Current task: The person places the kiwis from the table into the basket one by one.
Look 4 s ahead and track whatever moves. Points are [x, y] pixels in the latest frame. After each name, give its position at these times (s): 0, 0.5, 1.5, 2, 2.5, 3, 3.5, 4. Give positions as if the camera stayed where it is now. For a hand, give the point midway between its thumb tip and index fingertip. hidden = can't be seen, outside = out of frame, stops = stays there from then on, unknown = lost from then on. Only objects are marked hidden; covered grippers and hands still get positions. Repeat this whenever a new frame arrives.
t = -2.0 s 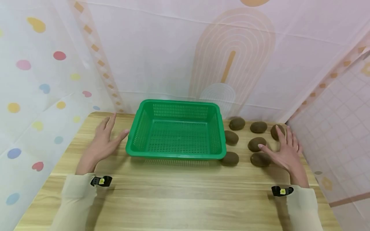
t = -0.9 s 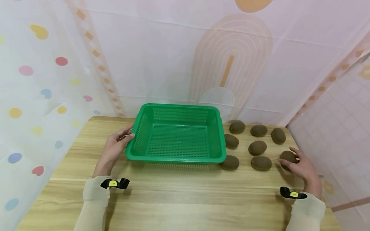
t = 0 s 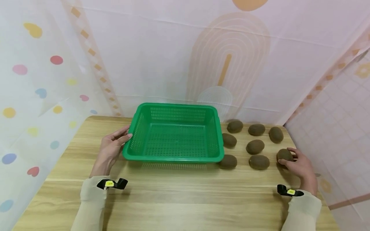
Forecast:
brown kiwi: [284, 157] [282, 151] [272, 140] [264, 137] [254, 134] [245, 133] [235, 129] [227, 129]
right hand: [274, 153] [270, 147] [262, 137] [254, 134] [244, 132] [235, 131] [226, 128] [217, 127]

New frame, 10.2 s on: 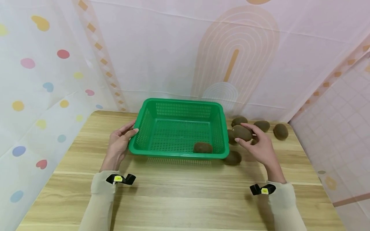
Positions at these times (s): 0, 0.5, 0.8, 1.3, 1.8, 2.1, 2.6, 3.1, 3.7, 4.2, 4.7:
brown kiwi: [242, 133] [232, 128] [224, 126] [215, 127] [195, 127] stops
right hand: [229, 131] [219, 126] [212, 125] [203, 126] [203, 125] [210, 125] [220, 126] [231, 126] [242, 130] [247, 135] [251, 139]

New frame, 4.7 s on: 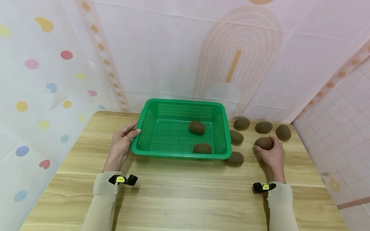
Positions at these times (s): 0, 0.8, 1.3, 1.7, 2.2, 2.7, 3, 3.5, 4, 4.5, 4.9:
brown kiwi: [264, 144] [262, 141] [258, 137] [255, 135] [250, 133] [244, 130] [240, 128] [231, 126] [222, 126] [203, 137] [203, 137]
right hand: [254, 140] [252, 136] [248, 134] [245, 131] [239, 130] [233, 127] [230, 125] [221, 124] [211, 124] [208, 125] [214, 125]

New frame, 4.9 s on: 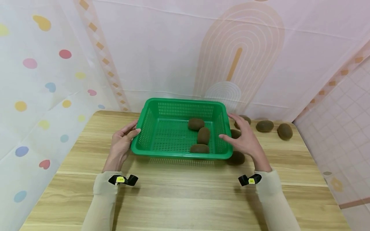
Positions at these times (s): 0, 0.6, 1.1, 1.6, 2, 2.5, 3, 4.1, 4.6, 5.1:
brown kiwi: [235, 134] [235, 134] [235, 134] [237, 137] [237, 137] [238, 135] [241, 132] [238, 122] [232, 116] [223, 112]
right hand: [215, 124] [226, 124] [228, 128] [225, 134] [225, 135] [228, 134] [231, 131] [229, 121] [221, 115] [213, 111]

